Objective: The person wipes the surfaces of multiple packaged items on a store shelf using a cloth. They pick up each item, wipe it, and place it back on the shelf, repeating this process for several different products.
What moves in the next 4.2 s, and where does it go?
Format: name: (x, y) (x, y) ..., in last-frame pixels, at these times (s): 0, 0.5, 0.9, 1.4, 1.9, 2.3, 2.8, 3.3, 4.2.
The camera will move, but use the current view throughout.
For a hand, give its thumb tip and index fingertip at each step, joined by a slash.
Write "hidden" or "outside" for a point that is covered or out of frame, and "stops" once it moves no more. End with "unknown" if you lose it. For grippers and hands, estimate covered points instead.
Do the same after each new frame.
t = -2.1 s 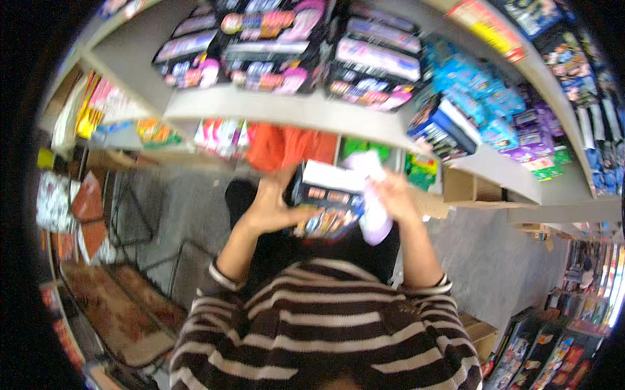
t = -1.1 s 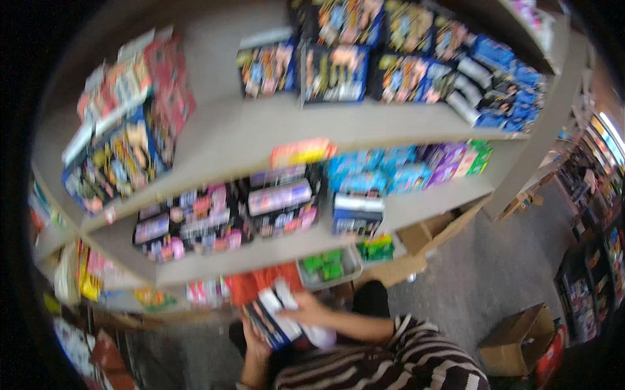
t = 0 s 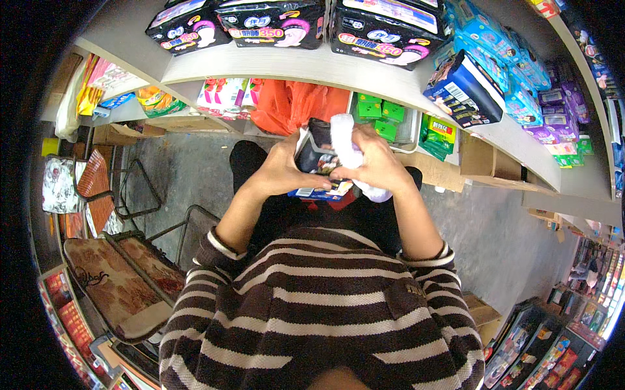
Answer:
white and purple cloth: (352, 156) (343, 167) (338, 133) (330, 141) (359, 191) (374, 195) (333, 150) (390, 153) (380, 201)
black and blue sanitary pad pack: (320, 161) (311, 175) (303, 144) (304, 148) (326, 168) (332, 184) (340, 208) (343, 203) (335, 214)
left hand: (322, 186)/(317, 137) (318, 191)/(313, 152) (276, 137)/(301, 128) (278, 138)/(309, 128) (305, 159)/(301, 142) (299, 155)/(316, 155) (316, 212)/(326, 167) (311, 220)/(333, 180) (322, 194)/(332, 191)
right hand: (336, 172)/(348, 140) (311, 161)/(315, 129) (338, 145)/(340, 116) (329, 132)/(323, 113) (344, 161)/(333, 147) (369, 157)/(347, 149) (351, 193)/(351, 171) (393, 198)/(399, 174) (404, 238)/(390, 216)

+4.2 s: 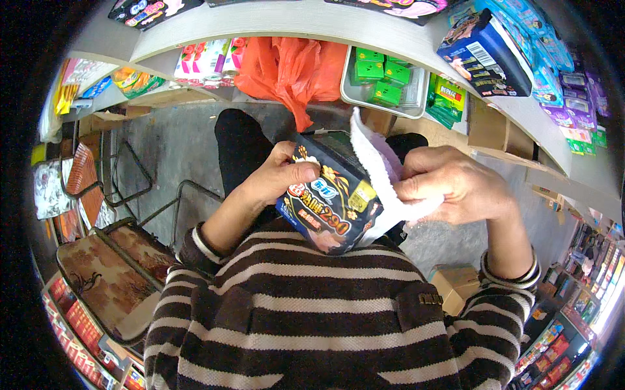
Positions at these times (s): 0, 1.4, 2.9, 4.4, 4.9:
white and purple cloth: (386, 180) (373, 24) (456, 45) (480, 127) (326, 55)
black and blue sanitary pad pack: (330, 195) (312, 55) outside stops
left hand: (314, 170)/(326, 165) (251, 46)/(311, 38) unknown
right hand: (413, 226)/(398, 199) (360, 73)/(372, 0) (442, 39)/(466, 21) (512, 128)/(495, 91) (304, 70)/(302, 64)

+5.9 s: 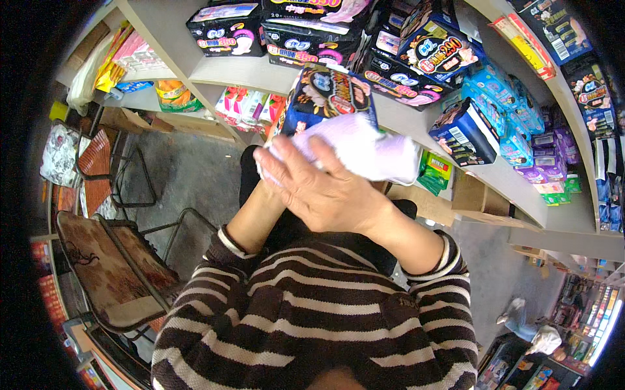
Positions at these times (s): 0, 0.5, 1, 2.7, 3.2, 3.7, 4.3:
white and purple cloth: (352, 148) (343, 128) (372, 147) (378, 179) (388, 174) (351, 181) outside
black and blue sanitary pad pack: (327, 102) (323, 177) (336, 169) (329, 182) (334, 179) (331, 149) (319, 161)
left hand: (285, 119)/(318, 114) (295, 136)/(323, 127) (319, 143)/(309, 121) (317, 183)/(323, 155) (313, 175)/(320, 156) (290, 143)/(311, 134) (276, 143)/(305, 141)
right hand: (291, 192)/(276, 164) (340, 155)/(329, 115) (359, 179)/(362, 151) (382, 192)/(377, 157) (393, 187)/(386, 155) (349, 201)/(339, 175) outside

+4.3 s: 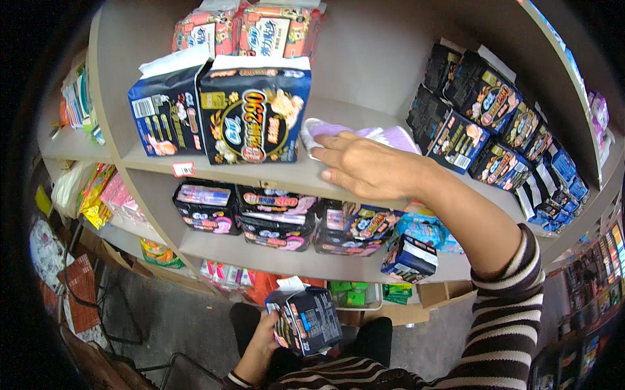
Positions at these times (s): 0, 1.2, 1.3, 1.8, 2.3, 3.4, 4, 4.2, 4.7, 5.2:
white and purple cloth: (356, 139) (470, 183) (487, 185) (515, 221) stops
black and blue sanitary pad pack: (305, 318) (291, 323) (293, 320) (365, 219) (412, 115) (348, 85) (335, 83) (350, 55) stops
black and blue sanitary pad pack: (254, 112) (254, 112) (254, 112) (254, 112) (254, 112) (254, 112) (254, 112) (254, 112) (255, 115) (358, 81)
left hand: (269, 311)/(290, 304) (247, 309)/(262, 309) (246, 310)/(259, 297) (363, 283)/(301, 197) (325, 81)/(375, 86) (363, 212)/(353, 181) (356, 203)/(356, 183) (361, 203)/(356, 186) stops
right hand: (328, 174)/(319, 150) (469, 197)/(458, 185) (481, 194)/(472, 185) (410, 317)/(456, 178) (505, 122)/(458, 65) (353, 83)/(361, 71) (341, 76)/(350, 57) (328, 42)/(339, 29) (279, 116)/(272, 78) (375, 92)/(360, 49)

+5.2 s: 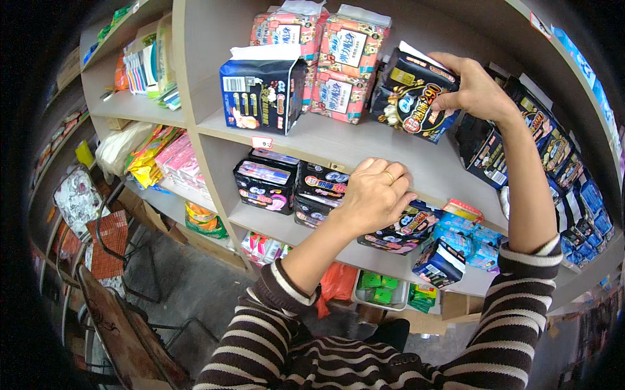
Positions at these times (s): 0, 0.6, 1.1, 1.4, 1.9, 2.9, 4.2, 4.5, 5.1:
white and purple cloth: (506, 202) (506, 202) (506, 202) (506, 202) (506, 202) (506, 202) (506, 202) (506, 202) (515, 211)
black and blue sanitary pad pack: (418, 95) (394, 106) (403, 103) stops
black and blue sanitary pad pack: (260, 95) (260, 95) (260, 95) (260, 95) (268, 92) (407, 171) (409, 49) (410, 47) (417, 48)
left hand: (412, 196)/(406, 184) (412, 197)/(408, 184) (409, 195)/(409, 182) (404, 200)/(402, 189) (302, 137)/(241, 95) (365, 180)/(364, 106) (401, 177)/(392, 157) (397, 175)/(388, 157) (485, 134)/(462, 100)
right hand: (431, 106)/(421, 68) (407, 109)/(404, 78) (273, 66)/(286, 31) (271, 94)/(281, 62) (269, 62)/(266, 59) (446, 190)/(422, 126) (415, 54)/(419, 48) (420, 57)/(433, 61) (520, 219)/(525, 207)

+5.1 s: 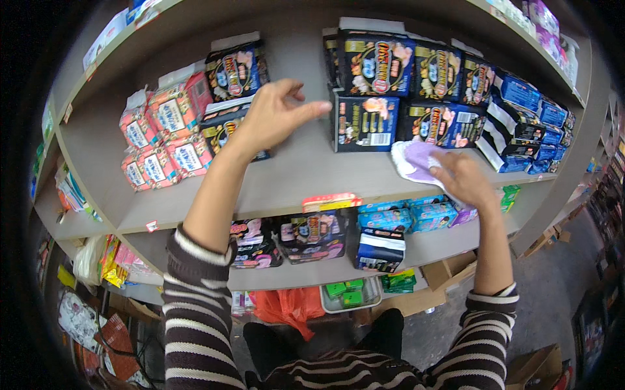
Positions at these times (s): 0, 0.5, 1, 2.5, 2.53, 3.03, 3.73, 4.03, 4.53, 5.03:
white and purple cloth: (422, 163) (422, 165) (428, 162) (315, 293) (312, 290) (328, 303) (284, 343) (334, 325) (354, 281) (311, 311)
black and blue sanitary pad pack: (376, 63) (376, 64) (350, 45) (306, 337) (305, 332) (304, 332) (290, 306) (289, 311) (304, 334) (309, 339)
left hand: (322, 109)/(294, 89) (369, 68)/(350, 60) (321, 37)/(318, 37) (280, 328)/(295, 313) (272, 317)/(292, 310) (277, 322)/(307, 315) (278, 314)/(293, 307) (262, 311)/(282, 302) (273, 323)/(288, 316) (293, 328)/(300, 324)
right hand: (434, 167)/(438, 151) (438, 171)/(440, 164) (446, 166)/(449, 160) (324, 299)/(316, 303) (325, 300)/(315, 303) (324, 291)/(317, 299) (302, 357)/(288, 347) (347, 314)/(342, 307) (362, 286)/(363, 271) (328, 321)/(323, 300)

